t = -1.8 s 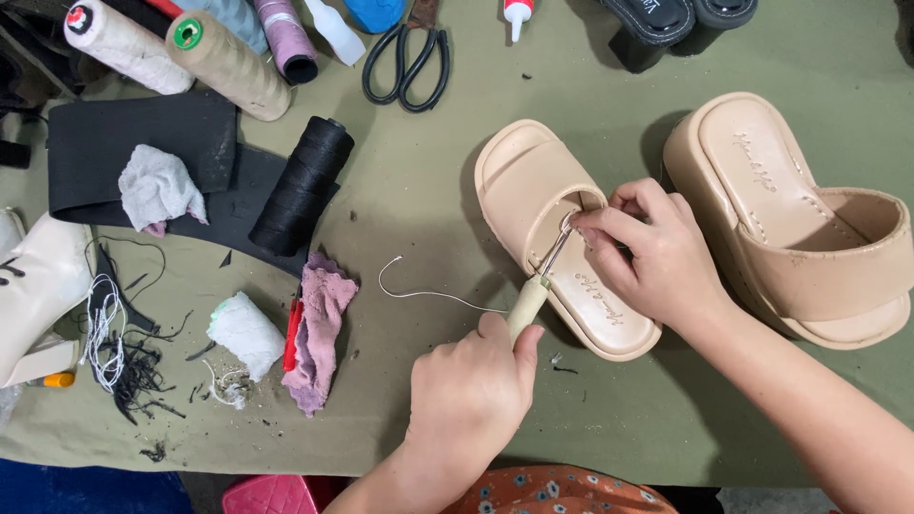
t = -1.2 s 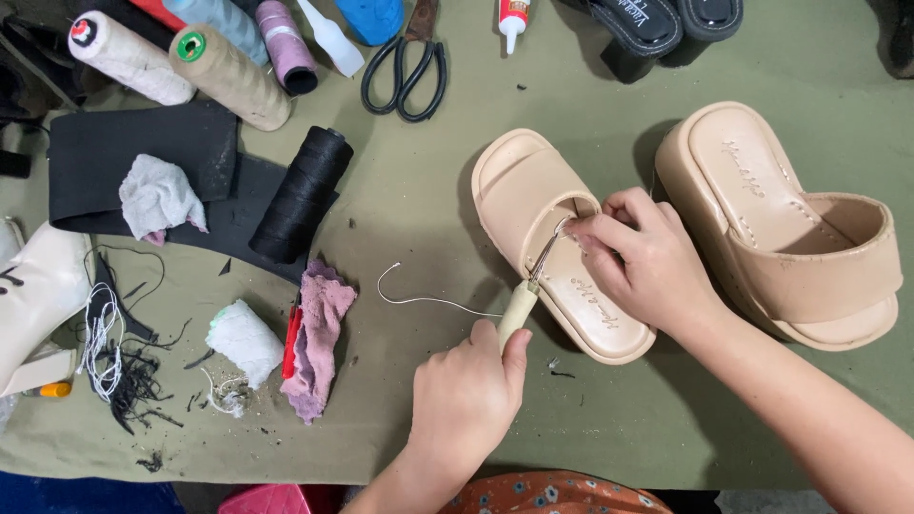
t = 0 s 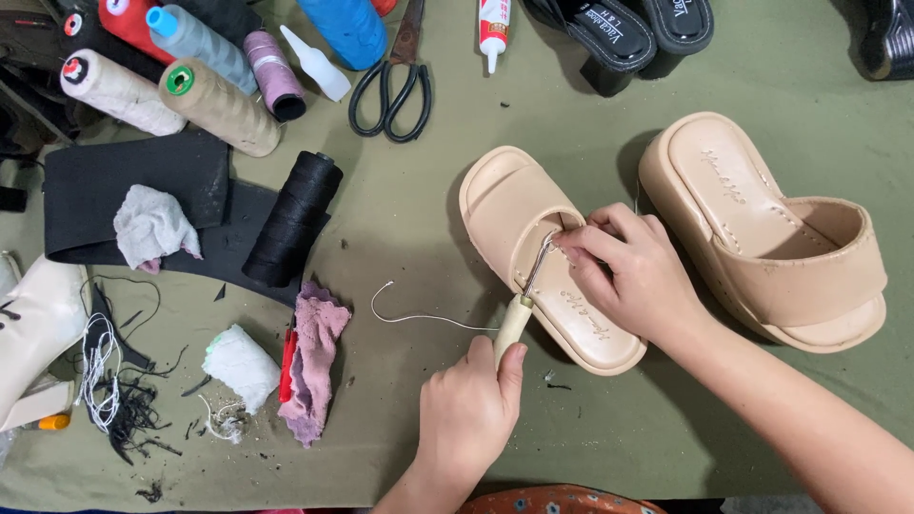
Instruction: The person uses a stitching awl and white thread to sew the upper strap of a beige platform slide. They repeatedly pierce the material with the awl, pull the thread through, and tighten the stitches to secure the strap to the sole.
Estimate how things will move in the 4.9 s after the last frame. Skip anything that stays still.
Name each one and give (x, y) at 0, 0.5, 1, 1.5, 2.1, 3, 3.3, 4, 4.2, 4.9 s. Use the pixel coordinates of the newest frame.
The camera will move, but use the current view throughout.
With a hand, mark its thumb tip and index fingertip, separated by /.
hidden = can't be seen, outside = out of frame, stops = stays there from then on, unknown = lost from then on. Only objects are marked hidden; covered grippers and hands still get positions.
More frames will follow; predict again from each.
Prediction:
beige platform slide: (547, 261) (548, 262) (550, 262) (551, 261) (551, 261) (553, 261) (553, 263) (515, 281) (514, 286) (531, 281)
wooden-handled stitching awl: (516, 320) (513, 319) (520, 312) (515, 315) (517, 310) (136, 375) (305, 235) (501, 174) (501, 173) (463, 309)
long white thread: (454, 321) (453, 320) (460, 313) (461, 312) (459, 312) (439, 265) (478, 275) (569, 241) (583, 236) (608, 255)
left hand: (516, 351)/(485, 378) (513, 350)/(483, 377) (523, 343)/(489, 370) (514, 348)/(481, 375) (517, 342)/(483, 368) (212, 386)/(255, 381) (372, 266)/(382, 254) (502, 208)/(507, 195) (499, 209)/(509, 202) (488, 336)/(480, 303)
right hand: (577, 250)/(561, 242) (576, 248)/(560, 243) (577, 250)/(565, 243) (577, 248)/(565, 242) (597, 241)/(585, 236) (593, 243)/(590, 263) (593, 210)/(581, 221) (646, 214)/(625, 223) (664, 188)/(648, 208) (684, 297)/(675, 254)

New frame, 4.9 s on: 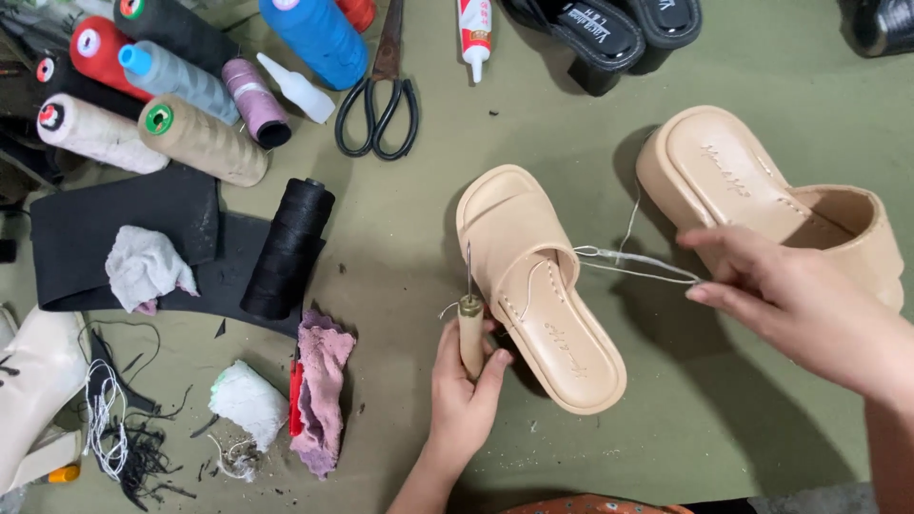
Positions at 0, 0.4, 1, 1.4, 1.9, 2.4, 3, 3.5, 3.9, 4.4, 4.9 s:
beige platform slide: (537, 290) (535, 288) (548, 300) (556, 302) (532, 299) (503, 300) (501, 297) (498, 298) (486, 298) (488, 296) (495, 290)
wooden-handled stitching awl: (470, 326) (450, 322) (358, 286) (325, 231) (330, 190) (346, 194) (295, 211) (282, 211) (289, 205) (286, 203) (278, 199)
long white thread: (614, 257) (621, 265) (631, 276) (639, 294) (620, 306) (581, 277) (548, 278) (556, 287) (512, 269) (410, 264) (410, 262)
left hand: (499, 351)/(488, 318) (488, 350)/(478, 353) (406, 309)/(396, 310) (389, 258)/(376, 267) (387, 207)/(375, 211) (389, 212)/(381, 217) (345, 224)/(337, 231) (331, 223)/(326, 229) (337, 219)/(333, 226) (332, 219)/(326, 223) (325, 213)/(323, 220)
right hand: (697, 294)/(683, 250) (753, 293)/(733, 307) (803, 243)/(777, 265) (830, 295)/(812, 317) unknown

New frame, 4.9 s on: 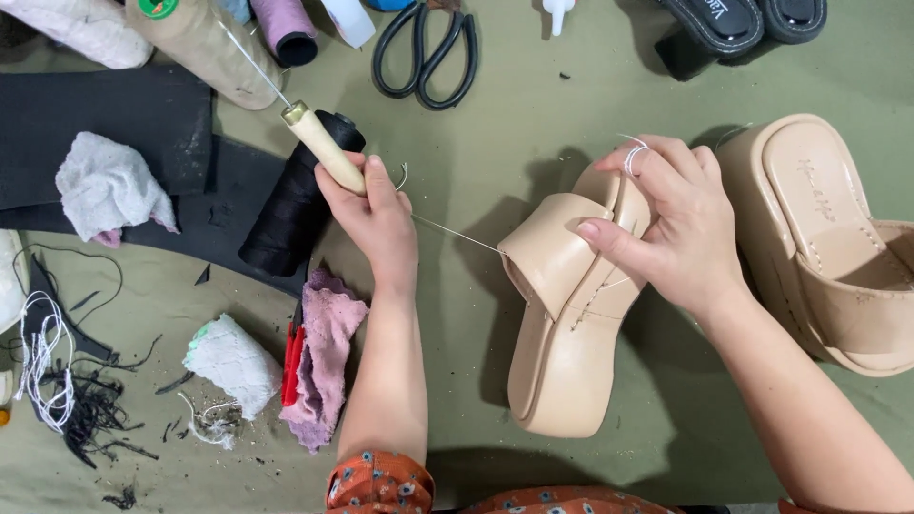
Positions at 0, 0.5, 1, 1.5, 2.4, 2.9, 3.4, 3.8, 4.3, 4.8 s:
beige platform slide: (577, 290) (582, 291) (574, 294) (574, 292) (569, 290) (571, 291) (569, 302) (595, 323) stops
wooden-handled stitching awl: (314, 136) (304, 139) (362, 136) (493, 374) (493, 361) (496, 361) (455, 380) (488, 370) (482, 379) (529, 331)
long white thread: (471, 240) (475, 238) (485, 232) (474, 209) (473, 207) (473, 208) (471, 221) (496, 286) (509, 302) (705, 271)
left hand: (369, 162)/(363, 170) (362, 162)/(356, 170) (393, 166)/(391, 171) (491, 393)/(488, 343) (495, 379)/(492, 331) (497, 380)/(492, 331) (457, 397)/(454, 372) (533, 411)/(512, 360) (525, 401)/(506, 359) (542, 340)/(546, 300)
right hand: (578, 227)/(601, 175) (593, 230)/(616, 176) (613, 223)/(644, 179) (605, 221)/(644, 185) (598, 218)/(638, 180) (597, 221)/(639, 190) (614, 226)/(645, 183) (688, 238)/(672, 209) (776, 350)/(738, 331) (766, 357)/(761, 293)

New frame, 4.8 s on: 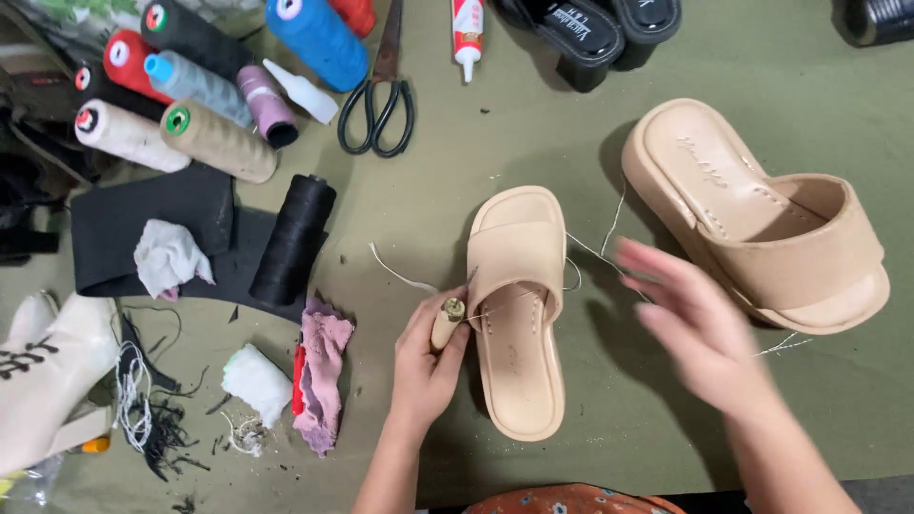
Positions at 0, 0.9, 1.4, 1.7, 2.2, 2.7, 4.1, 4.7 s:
beige platform slide: (517, 310) (517, 310) (517, 310) (517, 310) (518, 308) (512, 315) (498, 333) (496, 335)
wooden-handled stitching awl: (447, 320) (286, 293) (227, 323) (238, 334) (307, 330) (398, 402) (358, 376) (338, 371)
long white thread: (588, 248) (605, 298) (625, 307) stops
left hand: (459, 326)/(460, 292) (337, 308)/(301, 268) (275, 337)/(244, 295) (280, 334)/(257, 304) (311, 348)/(305, 339) (391, 425)/(392, 402) (350, 393)/(367, 382) (339, 385)/(349, 381)
right hand: (654, 317)/(641, 260) (818, 309)/(796, 258) unknown

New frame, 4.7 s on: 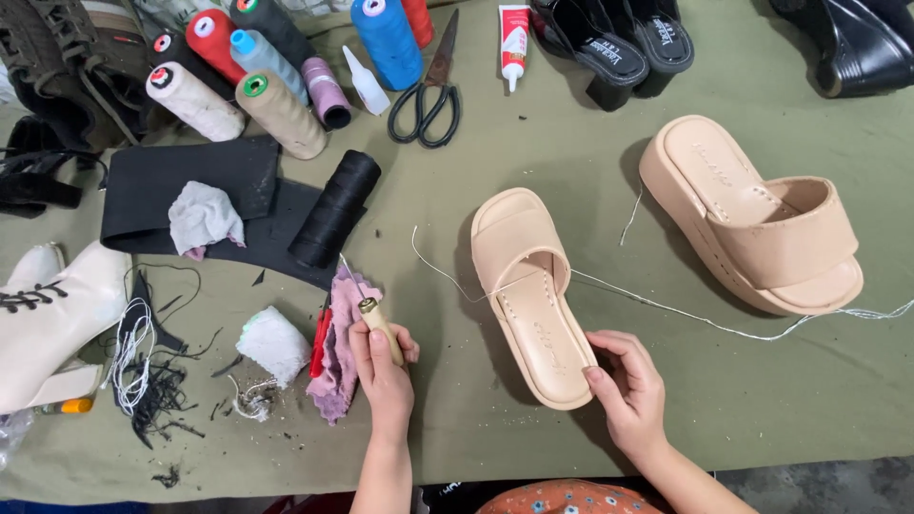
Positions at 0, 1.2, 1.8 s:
wooden-handled stitching awl: (376, 320) (431, 330) (440, 296)
long white thread: (636, 297) (636, 297) (617, 291)
left hand: (377, 333)/(384, 333) (448, 327)/(444, 302) (472, 296)/(476, 299)
right hand: (592, 369)/(589, 341) (570, 381)/(585, 345) (569, 383)/(586, 339)

